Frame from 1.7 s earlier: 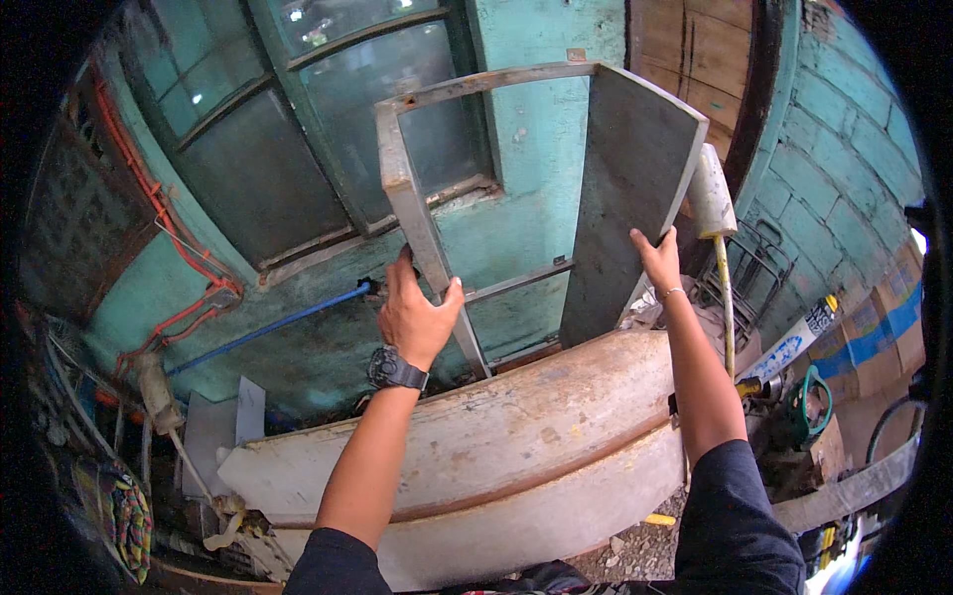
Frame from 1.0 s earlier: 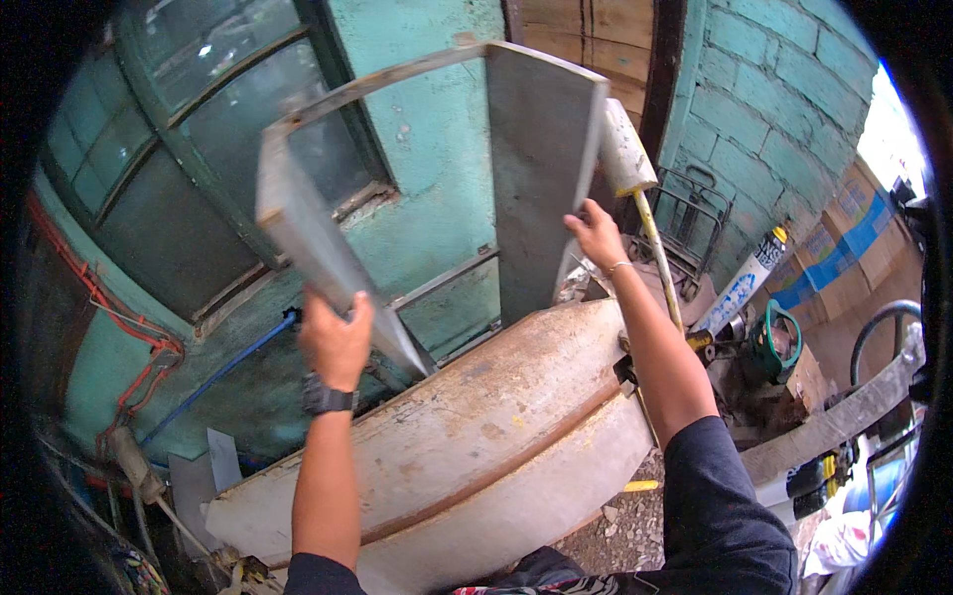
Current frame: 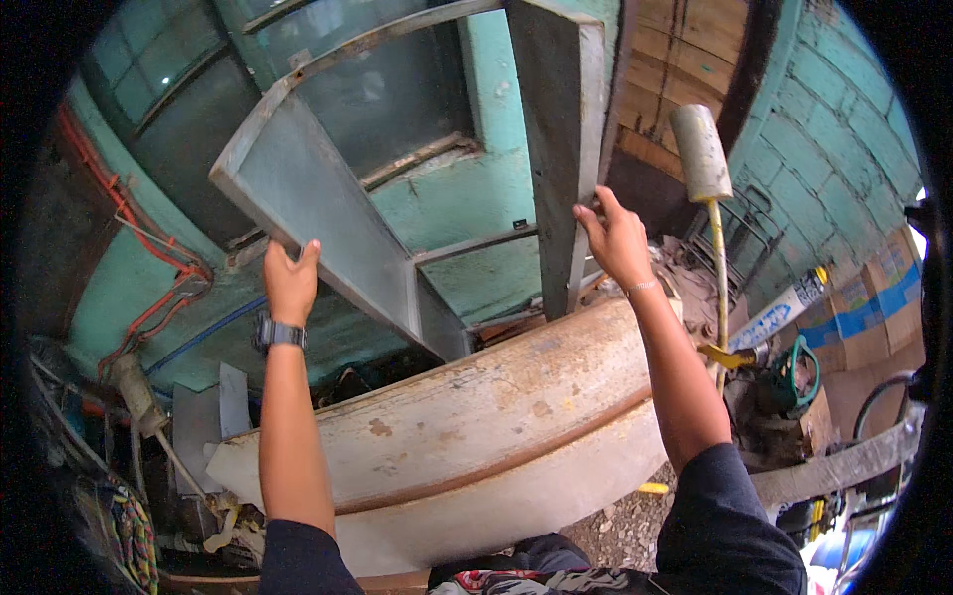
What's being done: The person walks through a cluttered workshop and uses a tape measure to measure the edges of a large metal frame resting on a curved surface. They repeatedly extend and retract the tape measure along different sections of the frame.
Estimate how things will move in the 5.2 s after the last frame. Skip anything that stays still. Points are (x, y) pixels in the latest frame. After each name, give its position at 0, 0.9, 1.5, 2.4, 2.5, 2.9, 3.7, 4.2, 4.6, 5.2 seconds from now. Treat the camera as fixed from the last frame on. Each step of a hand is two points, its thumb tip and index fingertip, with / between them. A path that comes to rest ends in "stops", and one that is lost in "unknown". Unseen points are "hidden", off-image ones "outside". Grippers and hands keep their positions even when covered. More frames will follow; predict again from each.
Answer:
grey sheet-metal frame: (447, 208) (361, 209) (354, 207) (368, 196) (379, 190) (391, 190) (374, 192) (363, 211) (367, 255) (357, 259)
small metal piece: hidden hidden hidden hidden hidden hidden hidden hidden (234, 399) (243, 355)
left hand: (315, 241)/(299, 233) (283, 274)/(243, 268) (333, 237)/(321, 223) (295, 149)/(271, 134) (286, 132)/(262, 119) (336, 137)/(307, 132) (310, 152)/(291, 145) (303, 153)/(282, 148) (246, 360)/(198, 364) (250, 342)/(218, 337)
right hand: (582, 210)/(597, 194) (522, 203)/(547, 156) (478, 185)/(505, 139) (503, 143)/(516, 113) (514, 135)/(528, 107) (533, 155)/(542, 134) (491, 158)/(496, 136) (468, 171)/(485, 146) (495, 184)/(508, 166) (524, 196)/(572, 148)

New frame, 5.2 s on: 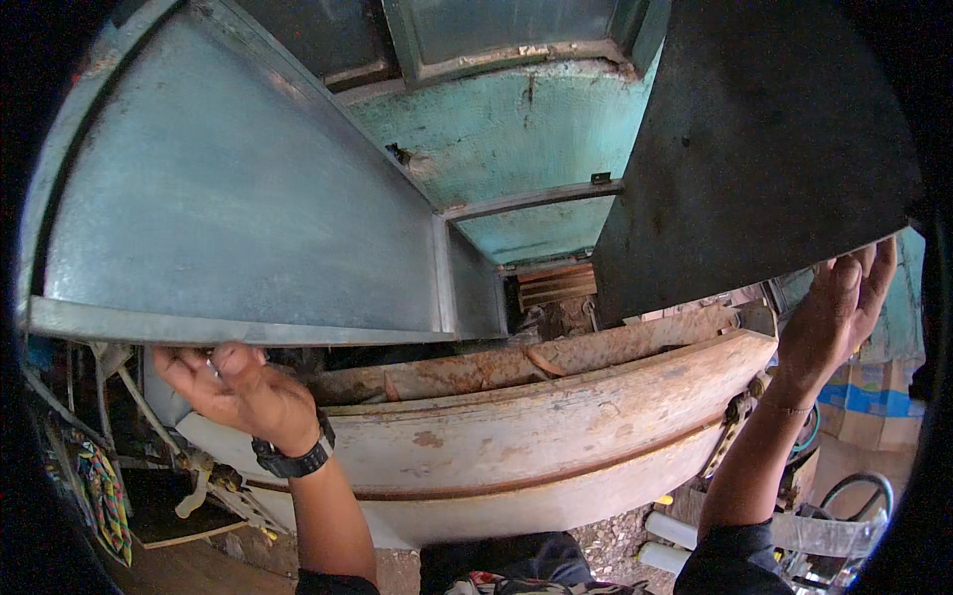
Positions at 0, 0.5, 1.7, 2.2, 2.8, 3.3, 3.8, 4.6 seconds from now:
grey sheet-metal frame: (491, 193) (453, 205) (455, 189) (463, 186) (468, 183) (462, 171) (472, 128) (472, 128)
small metal piece: (214, 363) (213, 401) hidden (77, 317) (174, 207) hidden hidden hidden
left hand: (225, 350)/(169, 313) (205, 407)/(173, 343) unknown
right hand: (847, 251)/(876, 208) (836, 266)/(883, 237) unknown

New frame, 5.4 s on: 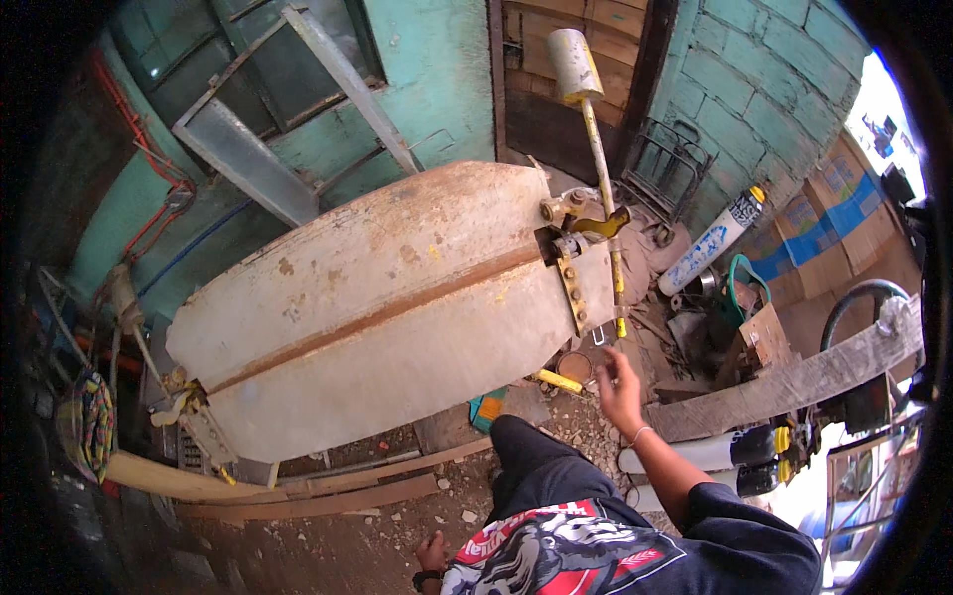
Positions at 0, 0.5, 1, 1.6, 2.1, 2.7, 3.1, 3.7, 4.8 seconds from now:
yellow lever with cylindrical counterweight: (575, 71) (575, 71) (575, 71) (575, 71) (579, 75) (572, 80) (566, 91) (558, 107) (554, 103)
left hand: (436, 528)/(439, 533) (494, 504)/(496, 506) (567, 453)/(565, 460) (606, 365)/(604, 374) (620, 340)/(613, 351) (620, 332)/(611, 351) (625, 329)/(615, 351) (631, 327)/(625, 353) (626, 336)/(611, 357)
right hand: (602, 371)/(607, 351) (712, 294)/(713, 278) (732, 163)/(730, 152) (611, 20)/(613, 6) (562, 47)/(567, 30) (554, 51)/(560, 34) (547, 63)/(550, 48) (540, 80)/(543, 65) (541, 69)/(544, 55)

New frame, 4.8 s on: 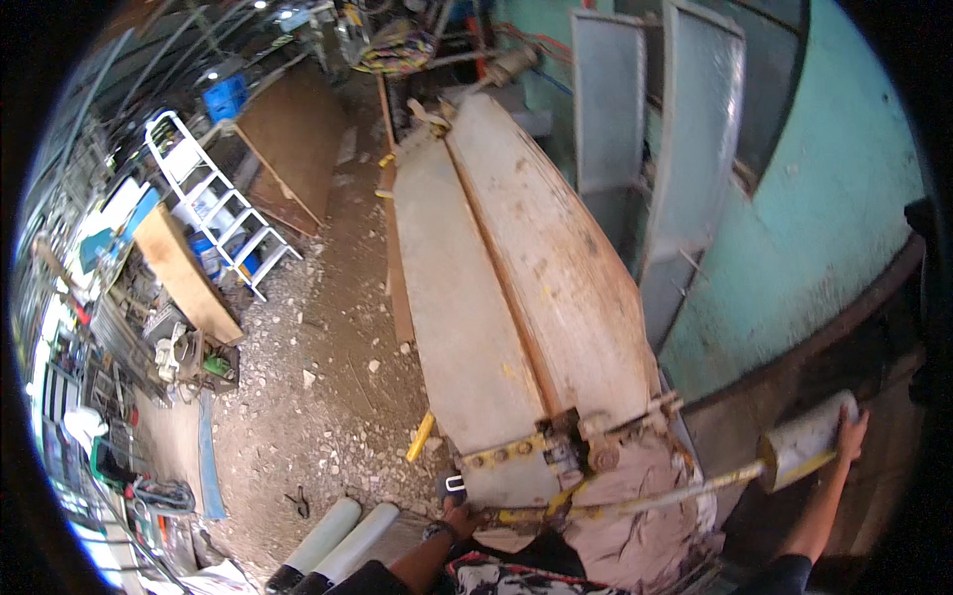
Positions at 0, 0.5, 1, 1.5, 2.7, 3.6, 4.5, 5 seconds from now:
yellow lever with cylindrical counterweight: (804, 442) (844, 475) (813, 579) outside (576, 533) stops
hinged bending plate of the sheet-metal brake: (454, 305) (474, 303) (467, 300) (469, 287) hidden hidden hidden hidden
yellow clamp handle: (563, 498) (563, 498) (563, 498) (563, 498) (700, 454) (697, 446) stops
left hand: (487, 519)/(474, 501) (477, 476)/(476, 472) (524, 399)/(522, 401) (556, 395)/(550, 400) (537, 410)/(534, 413) stops

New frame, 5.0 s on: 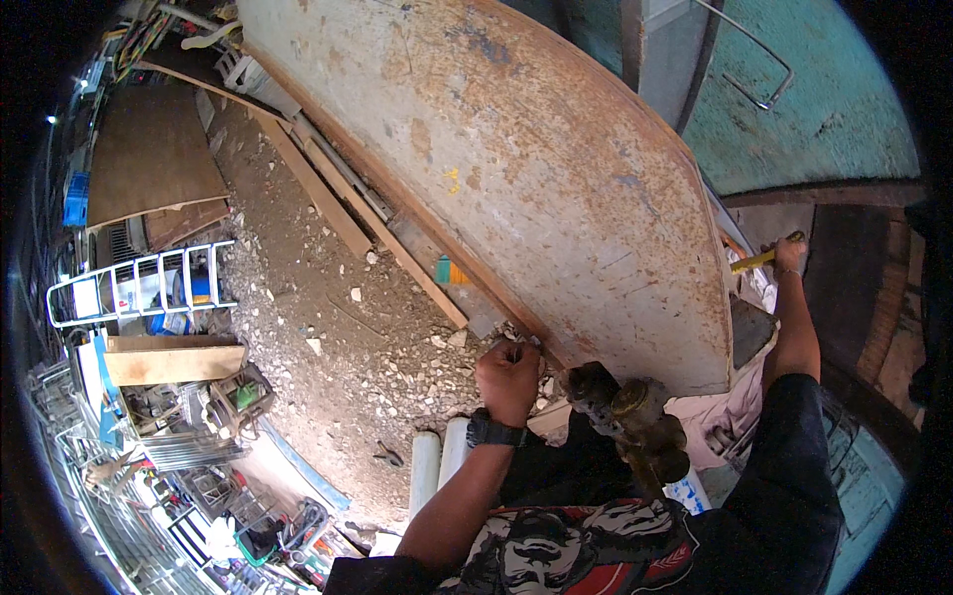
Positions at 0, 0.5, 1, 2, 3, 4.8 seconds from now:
yellow clamp handle: (758, 260) (755, 261) (763, 264) (767, 263) (755, 379) (614, 495)
small metal piece: (517, 350) (517, 348) (515, 345) (535, 341) stops
left hand: (530, 346)/(527, 356) (530, 346)/(534, 355) (530, 343)/(530, 354) (540, 355)/(532, 349) (441, 393)/(449, 381) (489, 398)/(494, 386)
right hand: (778, 238)/(789, 240) (776, 238)/(788, 241) (785, 243)/(798, 246) (787, 246)/(799, 244) (820, 392)/(810, 363) unknown

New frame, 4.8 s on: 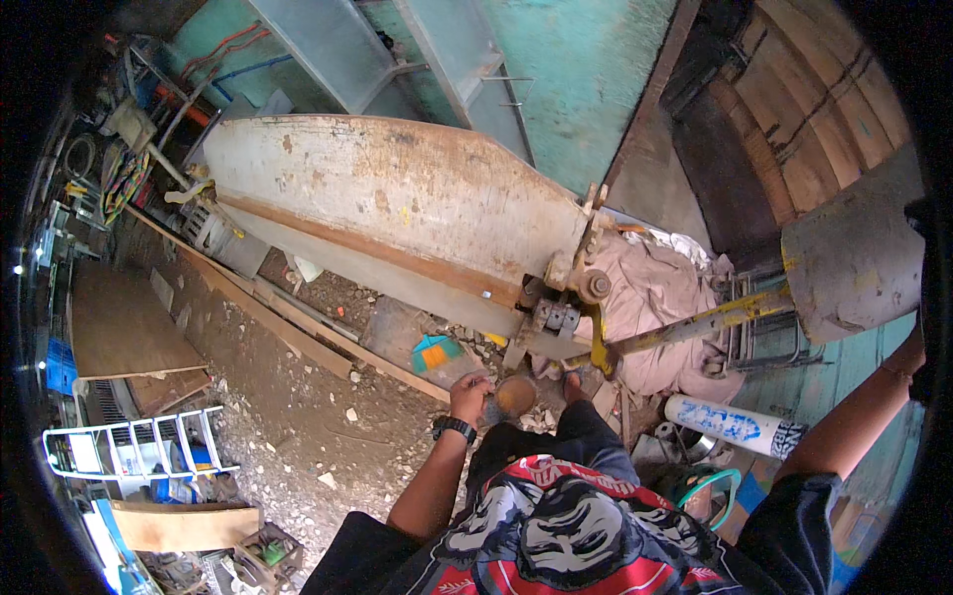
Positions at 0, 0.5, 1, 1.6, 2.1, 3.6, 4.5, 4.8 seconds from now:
yellow lever with cylindrical counterweight: hidden hidden (764, 157) (741, 154) (734, 152) (781, 145) (843, 217) (870, 263)
hinged bending plate of the sheet-metal brake: hidden hidden (367, 290) (359, 302) (351, 299) (353, 282) (331, 311) (317, 331)
left hand: (486, 382)/(486, 375) (501, 341)/(481, 328) (515, 322)/(481, 301) (517, 325)/(482, 306) (521, 324)/(483, 301) (502, 315)/(454, 294) (439, 394)/(432, 378) (444, 373)/(438, 358)

